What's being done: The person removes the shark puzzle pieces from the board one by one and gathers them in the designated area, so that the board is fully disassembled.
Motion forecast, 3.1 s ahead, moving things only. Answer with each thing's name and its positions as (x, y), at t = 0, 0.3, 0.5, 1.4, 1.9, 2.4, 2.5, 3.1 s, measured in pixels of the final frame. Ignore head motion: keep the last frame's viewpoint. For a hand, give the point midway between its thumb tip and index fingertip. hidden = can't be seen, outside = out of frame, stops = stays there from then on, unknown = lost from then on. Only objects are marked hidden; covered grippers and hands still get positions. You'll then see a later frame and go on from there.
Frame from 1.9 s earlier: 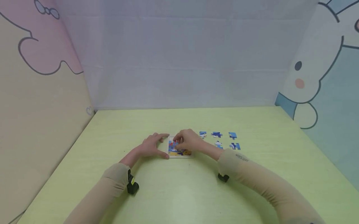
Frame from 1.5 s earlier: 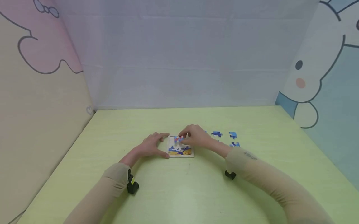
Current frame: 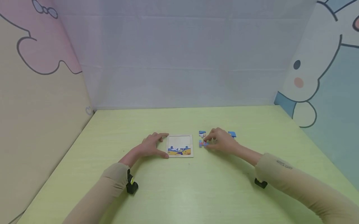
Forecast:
right hand: (204, 145) (205, 146) (205, 146) (205, 146) (204, 146) (200, 142) (197, 142) (184, 150)

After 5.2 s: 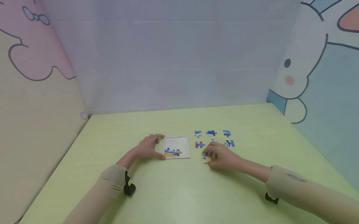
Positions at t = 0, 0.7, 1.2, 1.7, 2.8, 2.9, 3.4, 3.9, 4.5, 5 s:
orange and blue corner puzzle piece: (207, 159) (230, 158) (234, 156) (235, 156) (235, 157) (235, 157) (234, 156) (235, 159) (235, 159) hidden
right hand: (205, 159) (227, 159) (231, 157) (231, 157) (232, 157) (231, 157) (231, 156) (216, 142) (184, 145) (176, 155)

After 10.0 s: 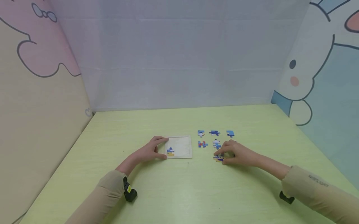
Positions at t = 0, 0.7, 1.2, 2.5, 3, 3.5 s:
right hand: (218, 159) (218, 159) (213, 152) (171, 152) (170, 152) (174, 148)

